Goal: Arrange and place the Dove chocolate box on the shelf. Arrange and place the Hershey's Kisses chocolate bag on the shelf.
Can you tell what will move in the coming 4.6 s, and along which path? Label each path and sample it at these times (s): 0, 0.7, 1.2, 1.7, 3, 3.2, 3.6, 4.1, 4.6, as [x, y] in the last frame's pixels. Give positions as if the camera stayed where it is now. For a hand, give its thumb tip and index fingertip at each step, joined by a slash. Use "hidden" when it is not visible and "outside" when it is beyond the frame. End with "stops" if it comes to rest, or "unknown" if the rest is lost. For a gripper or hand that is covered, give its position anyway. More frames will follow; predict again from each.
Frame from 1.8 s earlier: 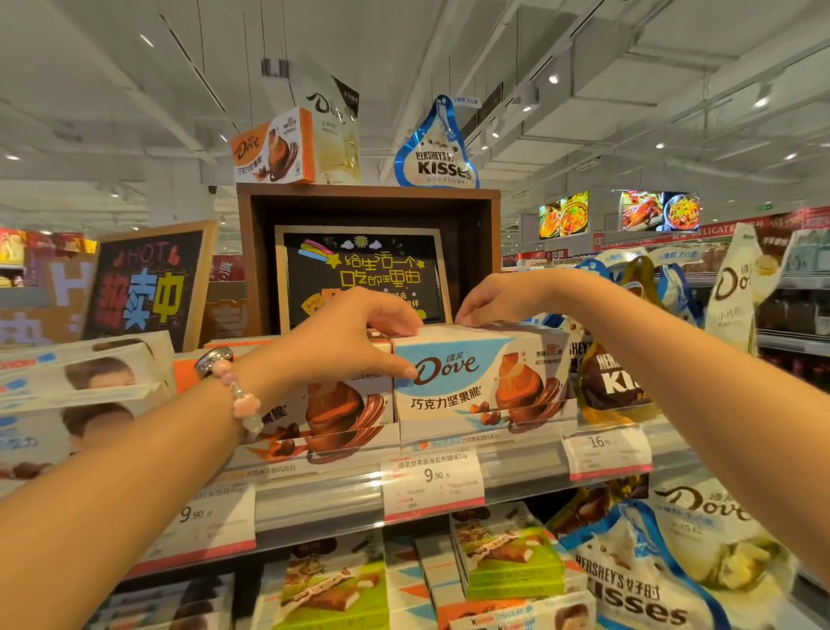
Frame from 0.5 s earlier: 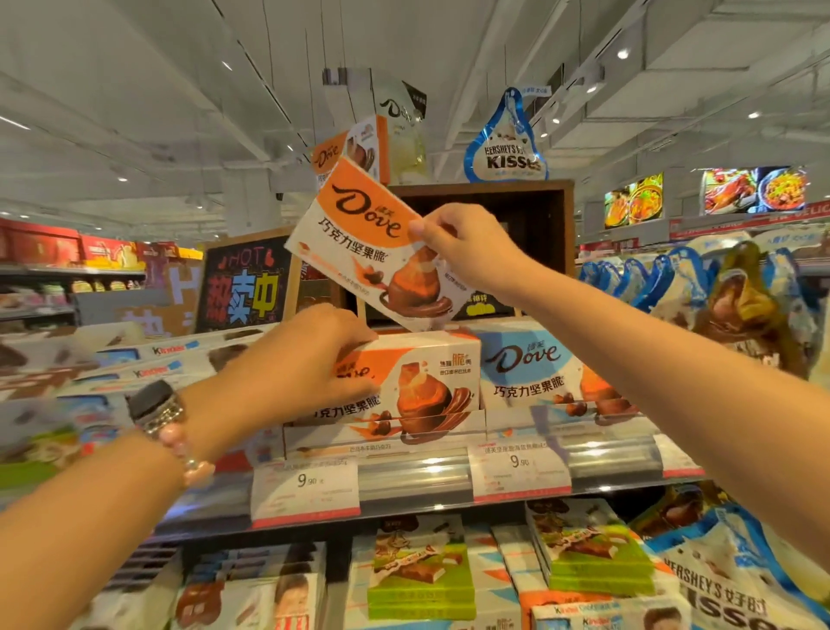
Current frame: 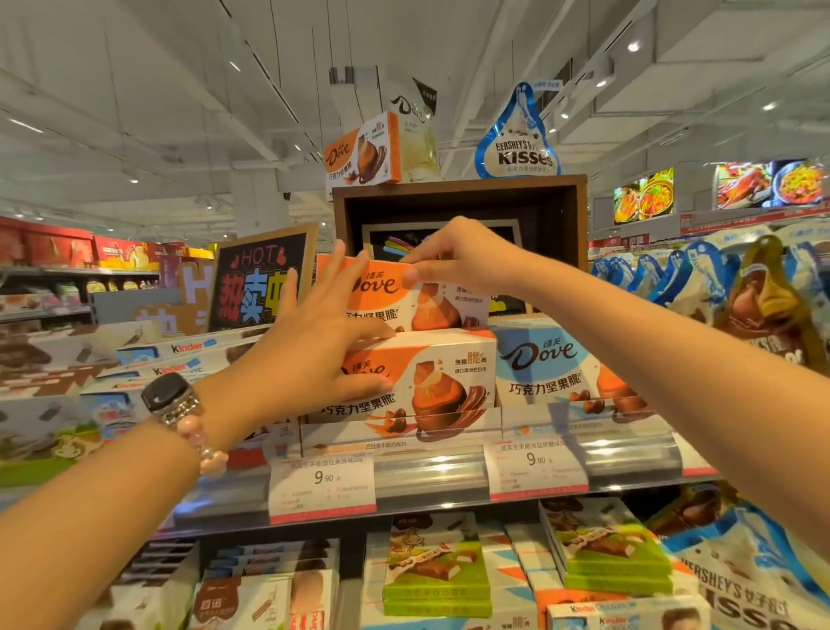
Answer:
orange and white Dove chocolate box: [405, 299] [409, 330] hidden hidden hidden hidden hidden hidden hidden
brown and gold Hershey's Kisses bag: [765, 322] [765, 322] [765, 322] [765, 322] outside outside outside outside outside
left hand: [395, 385]/[402, 331] [398, 380]/[400, 323] [399, 374]/[399, 335] [569, 308]/[553, 295] [772, 294]/[765, 301] [798, 278]/[801, 290] outside/[801, 283] outside outside
right hand: [401, 274]/[395, 274] [447, 332]/[438, 316] [456, 350]/[444, 328] [648, 284]/[638, 272] outside outside outside outside outside

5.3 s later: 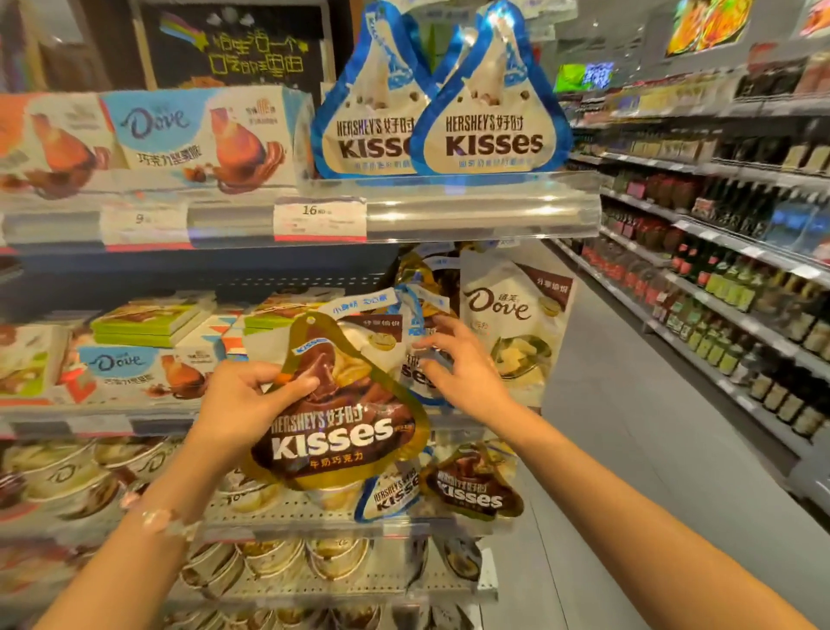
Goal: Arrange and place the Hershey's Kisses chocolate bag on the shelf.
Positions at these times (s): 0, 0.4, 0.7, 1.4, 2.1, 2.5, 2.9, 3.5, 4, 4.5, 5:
brown and gold Hershey's Kisses bag: [333, 413] [308, 395] [304, 389] [291, 406] [406, 360] [394, 338] [390, 335] [407, 337] stops
white Dove chocolate pouch: [370, 335] [342, 315] [343, 317] [348, 321] [270, 385] [296, 400] [327, 403] [330, 393] [330, 394] [331, 400] [337, 388]
white Dove chocolate pouch: [515, 327] [515, 327] [515, 327] [515, 327] [515, 327] [515, 327] [515, 327] [515, 327] [515, 327] [523, 302] [551, 355]
blue and white Hershey's Kisses bag: [423, 351] [416, 350] [450, 367] [396, 487] [484, 449] [434, 420] [432, 406] [481, 421] [523, 403] [534, 382] [583, 430]
left hand: [315, 381]/[310, 394] [294, 364]/[289, 374] [295, 355]/[286, 369] [302, 375]/[294, 384] [256, 363]/[263, 325] [268, 365]/[280, 346] [313, 363]/[324, 353] [313, 361]/[324, 329] [314, 362]/[323, 339] [312, 364]/[321, 342] [317, 357]/[319, 330]
right hand: [421, 359]/[412, 344] [444, 338]/[416, 331] [468, 329]/[456, 341] [374, 396]/[341, 397] [482, 370]/[451, 357] [464, 365]/[438, 346] [451, 360]/[431, 342] [501, 358]/[529, 342] [535, 335]/[539, 332] [571, 327]/[569, 356] [614, 356]/[606, 382]

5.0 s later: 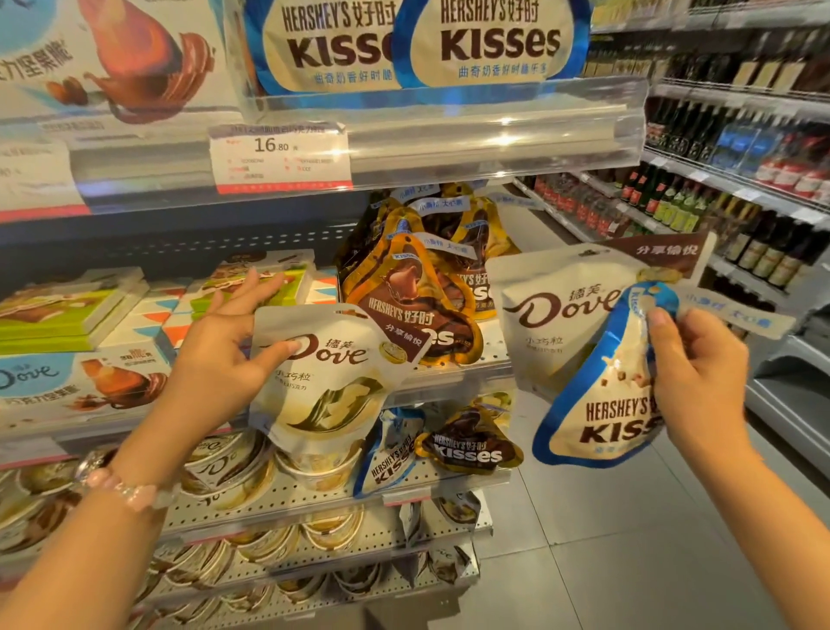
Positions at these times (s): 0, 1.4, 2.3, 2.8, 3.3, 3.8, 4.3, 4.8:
white Dove chocolate pouch: [331, 377] [351, 466] [327, 468] [341, 458] [341, 460] [340, 467] [342, 469] [349, 483]
white Dove chocolate pouch: [577, 312] [408, 419] [394, 399] [415, 390] [410, 389] [414, 397] [414, 397] [413, 413]
blue and white Hershey's Kisses bag: [612, 390] [489, 493] [528, 477] [601, 369] [534, 349] [535, 346] [556, 402] [498, 452]
brown and gold Hershey's Kisses bag: [469, 439] [469, 439] [467, 431] [546, 320] [485, 301] [491, 297] [519, 299] [519, 299]
left hand: [298, 341]/[295, 307] [326, 449]/[329, 432] [305, 436]/[305, 418] [319, 418]/[317, 408] [318, 421]/[319, 412] [322, 428]/[325, 411] [322, 429]/[320, 416] [330, 452]/[329, 458]
right hand: [655, 308]/[649, 339] [486, 433]/[487, 429] [510, 415]/[506, 411] [600, 291]/[598, 296] [523, 282]/[522, 287] [535, 280]/[534, 287] [573, 354]/[570, 356] [521, 444]/[509, 427]

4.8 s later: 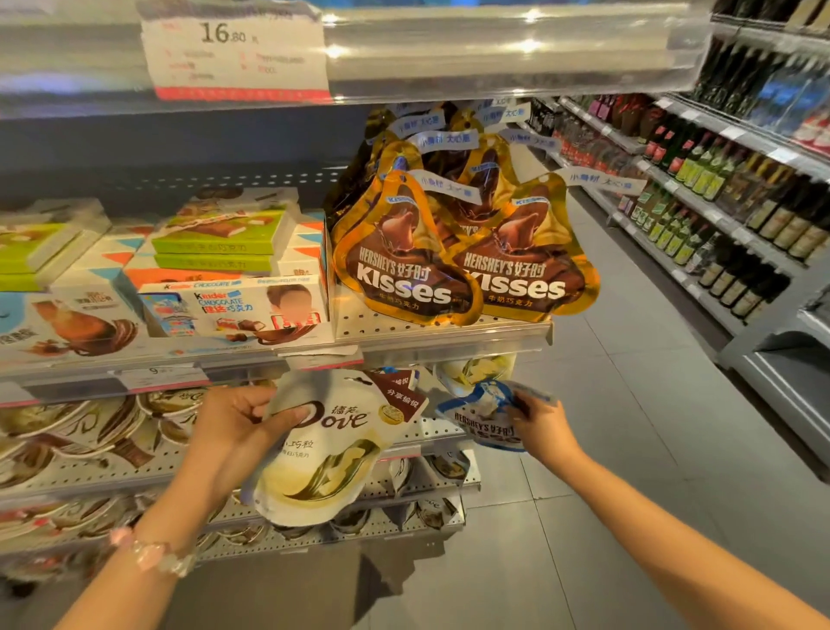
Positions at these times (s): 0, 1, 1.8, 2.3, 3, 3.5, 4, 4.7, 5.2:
white Dove chocolate pouch: [331, 444] [324, 451] [423, 456] [482, 437] [457, 419] [488, 439] [495, 498] [428, 481] [424, 490]
white Dove chocolate pouch: [399, 377] [386, 386] [352, 430] [393, 449] [390, 441] [390, 463] [393, 446] [366, 462] [356, 473]
blue and white Hershey's Kisses bag: [490, 416] [456, 390] [456, 384] [456, 384] [496, 388] [528, 390] [500, 420] [430, 414] [422, 424]
blue and white Hershey's Kisses bag: [396, 372] [396, 372] [396, 372] [396, 372] [384, 370] [380, 386] [370, 395] [351, 404] [347, 410]
left hand: [311, 411]/[309, 418] [301, 423]/[293, 421] [320, 409]/[329, 404] [386, 409]/[386, 407] [390, 390]/[391, 393] [380, 411]/[376, 411] [377, 419]/[377, 421] [380, 420]/[387, 417] [376, 435]/[382, 428]
right hand: [515, 409]/[503, 391] [476, 406]/[496, 376] [449, 436]/[433, 442] [500, 404]/[489, 404] [477, 388]/[472, 399] [504, 409]/[502, 418] [491, 449]/[505, 415] [422, 445]/[425, 409] [410, 452]/[413, 426]

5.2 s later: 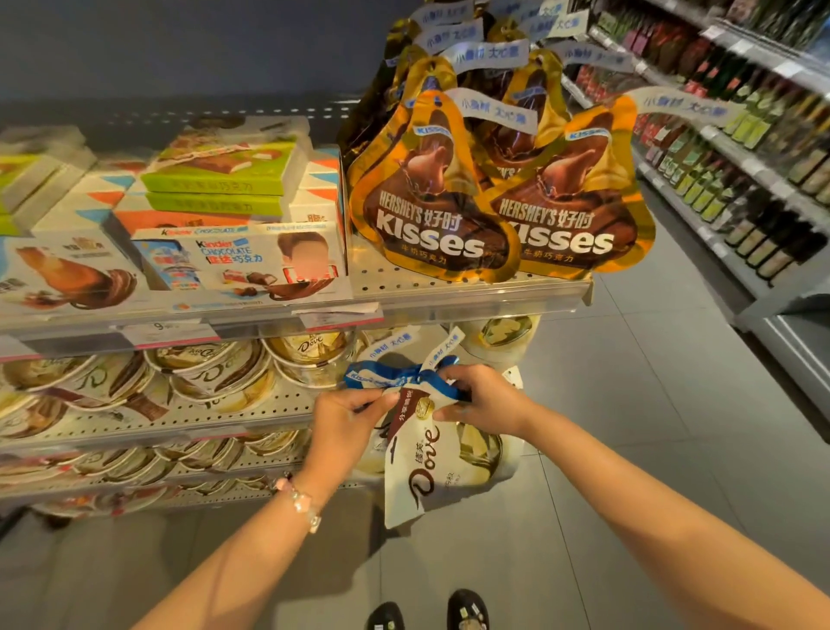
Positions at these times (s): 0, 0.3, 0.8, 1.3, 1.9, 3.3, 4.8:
white Dove chocolate pouch: [445, 452] [421, 416] [407, 374] [392, 376] [394, 386] [381, 399] [322, 426]
white Dove chocolate pouch: [376, 435] hidden hidden hidden hidden hidden [418, 348]
blue and white Hershey's Kisses bag: [444, 386] [459, 364] [461, 327] [437, 334] [433, 340] [437, 375] [378, 387]
blue and white Hershey's Kisses bag: [373, 377] [355, 395] [323, 445] [335, 428] [345, 377] [340, 384] [274, 409]
left hand: [396, 396]/[403, 391] [373, 412]/[381, 405] [310, 442]/[321, 438] [355, 401]/[350, 410] [363, 391]/[367, 392] [369, 400]/[360, 393] [311, 428]/[305, 424]
right hand: [431, 414]/[433, 388] [443, 379]/[453, 388] [450, 340]/[459, 350] [425, 338]/[427, 338] [416, 356]/[420, 341] [420, 351]/[423, 344] [414, 347]/[450, 319]

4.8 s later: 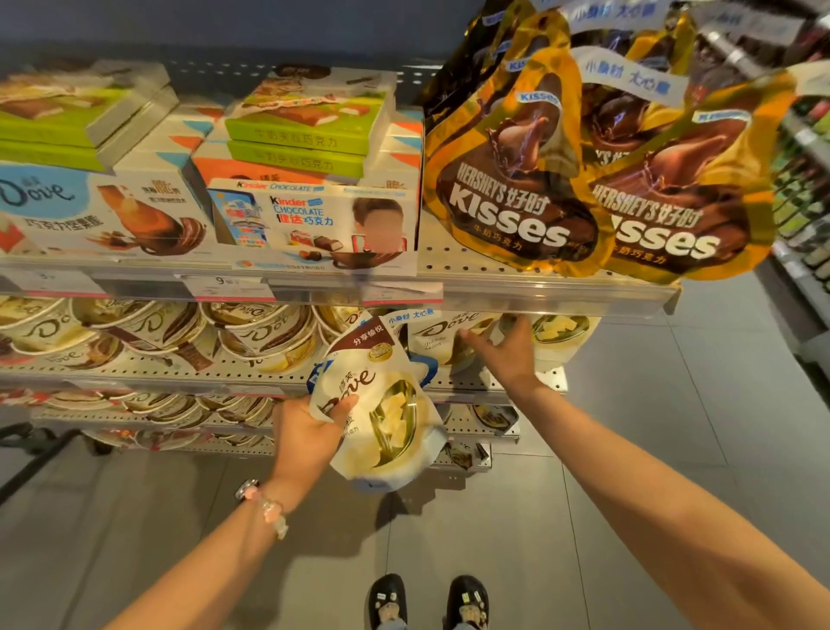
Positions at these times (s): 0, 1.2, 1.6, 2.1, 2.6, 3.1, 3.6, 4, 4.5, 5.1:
white Dove chocolate pouch: [380, 405] [469, 397] [532, 381] [560, 348] [548, 349] [584, 344] stops
blue and white Hershey's Kisses bag: [424, 370] hidden [446, 395] [441, 396] [434, 401] [444, 407] [581, 189] hidden hidden outside
blue and white Hershey's Kisses bag: [319, 377] [402, 440] [409, 351] [402, 356] [392, 361] [407, 346] outside hidden hidden hidden
left hand: [353, 401]/[348, 396] [435, 391]/[436, 356] [440, 389]/[402, 396] [428, 386]/[412, 399] [423, 396]/[402, 406] [442, 388]/[401, 398] [581, 130]/[460, 172] unknown
right hand: [463, 333]/[503, 310] [500, 386]/[500, 382] [564, 384]/[560, 372] [583, 352]/[578, 345] [564, 359]/[566, 359] [516, 392]/[522, 379] [646, 171]/[641, 71] unknown

